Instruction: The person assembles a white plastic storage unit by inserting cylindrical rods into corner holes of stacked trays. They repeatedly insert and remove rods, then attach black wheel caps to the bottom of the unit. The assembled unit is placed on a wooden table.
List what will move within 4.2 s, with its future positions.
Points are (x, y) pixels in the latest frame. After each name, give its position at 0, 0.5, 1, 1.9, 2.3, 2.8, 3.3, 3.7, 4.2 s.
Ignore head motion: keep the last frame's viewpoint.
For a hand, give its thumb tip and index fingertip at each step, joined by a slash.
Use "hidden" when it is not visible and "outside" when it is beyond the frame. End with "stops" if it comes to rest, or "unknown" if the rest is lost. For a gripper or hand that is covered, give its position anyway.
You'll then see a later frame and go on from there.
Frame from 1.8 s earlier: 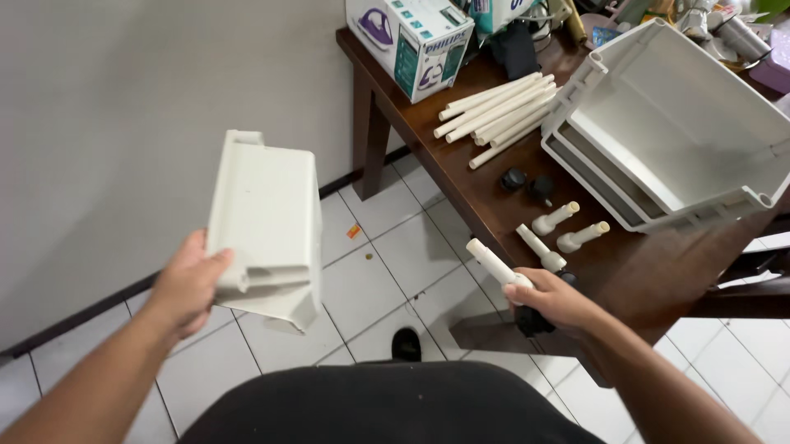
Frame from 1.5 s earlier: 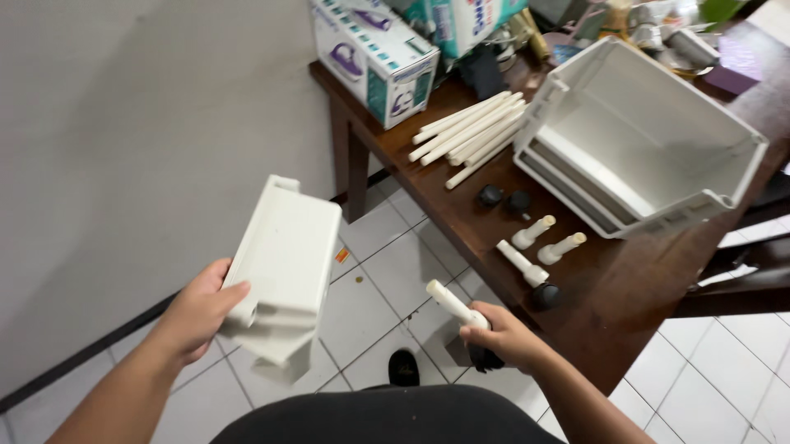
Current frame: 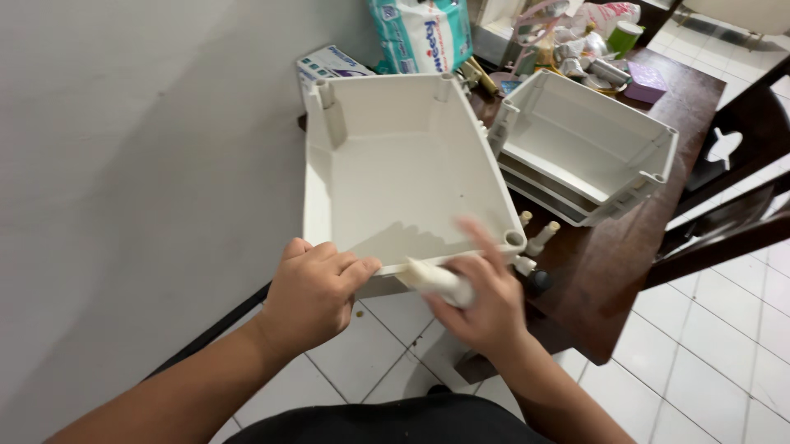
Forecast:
white plastic tray: (401, 179) (526, 153) (597, 97) (569, 116) (561, 122) stops
short white plastic leg: (434, 281) (685, 154) (769, 75) (663, 116) (668, 117) (592, 171) (547, 255) (527, 268) (498, 253)
black caster wheel: hidden (632, 205) (720, 135) (674, 160) (621, 169) (545, 182) (527, 242) (512, 262) (478, 244)
left hand: (344, 282)/(373, 266) (453, 136)/(442, 78) (483, 37)/(464, 35) (503, 89)/(476, 88) (493, 111)/(470, 77) (562, 195)/(556, 183) (536, 257)/(530, 248) (523, 271)/(510, 265) (485, 254)/(474, 240)
right hand: (423, 288)/(447, 262) (635, 182)/(644, 160) (721, 112)/(715, 107) (652, 143)/(656, 135) (651, 139)/(662, 137) (590, 176)/(566, 176) (545, 268)/(551, 246) (525, 283)/(537, 266) (497, 270)/(511, 251)

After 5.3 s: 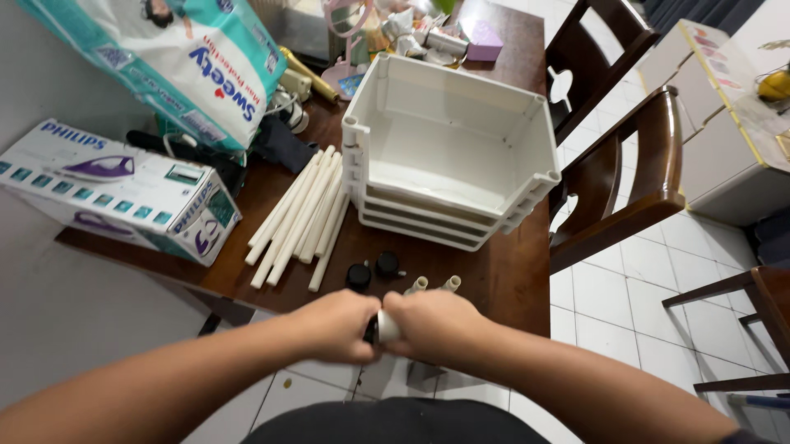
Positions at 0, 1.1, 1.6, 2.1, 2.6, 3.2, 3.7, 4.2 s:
short white plastic leg: (390, 327) (483, 291) (498, 279) (472, 285) (479, 289) stops
black caster wheel: (372, 329) (372, 311) (398, 310) (363, 313) (363, 304) (366, 295) stops
short white plastic leg: (424, 322) (424, 322) (424, 322) (424, 322) (415, 319) (443, 329) (406, 333) (394, 351)
black caster wheel: (465, 338) (465, 338) (465, 338) (465, 338) (467, 354) (469, 373) (454, 371) (420, 352)
left hand: (381, 357)/(378, 329) (367, 301)/(375, 292) (394, 321)/(393, 297) (362, 322)/(354, 301) (364, 314)/(356, 292) (365, 308)/(347, 275) (392, 320)/(399, 308) (389, 370)/(367, 342)
right hand: (389, 351)/(402, 319) (483, 310)/(476, 282) (510, 297)/(492, 262) (472, 284)/(473, 270) (431, 349)/(431, 308) (453, 357)/(448, 340) (434, 353)/(414, 345) (415, 372)/(410, 354)

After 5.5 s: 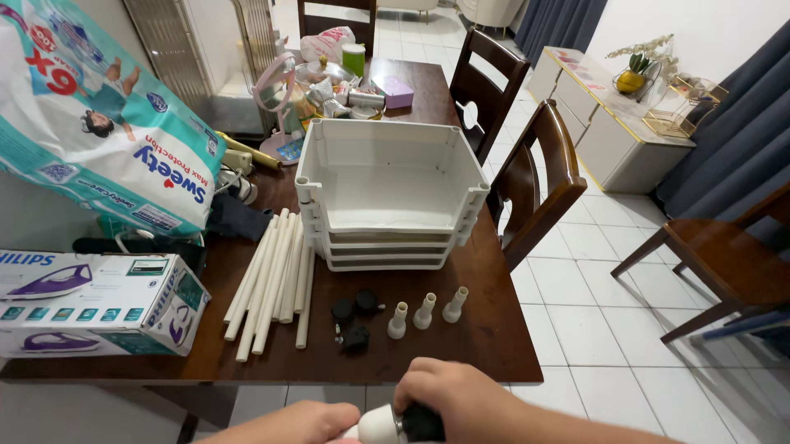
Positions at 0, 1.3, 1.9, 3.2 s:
short white plastic leg: (374, 428) (352, 354) (328, 360) (478, 314)
black caster wheel: (422, 423) (460, 335) (381, 350) (354, 325)
right hand: (413, 438)/(411, 410) (447, 351)/(456, 324) (383, 369)/(385, 335) (469, 330)/(479, 309)

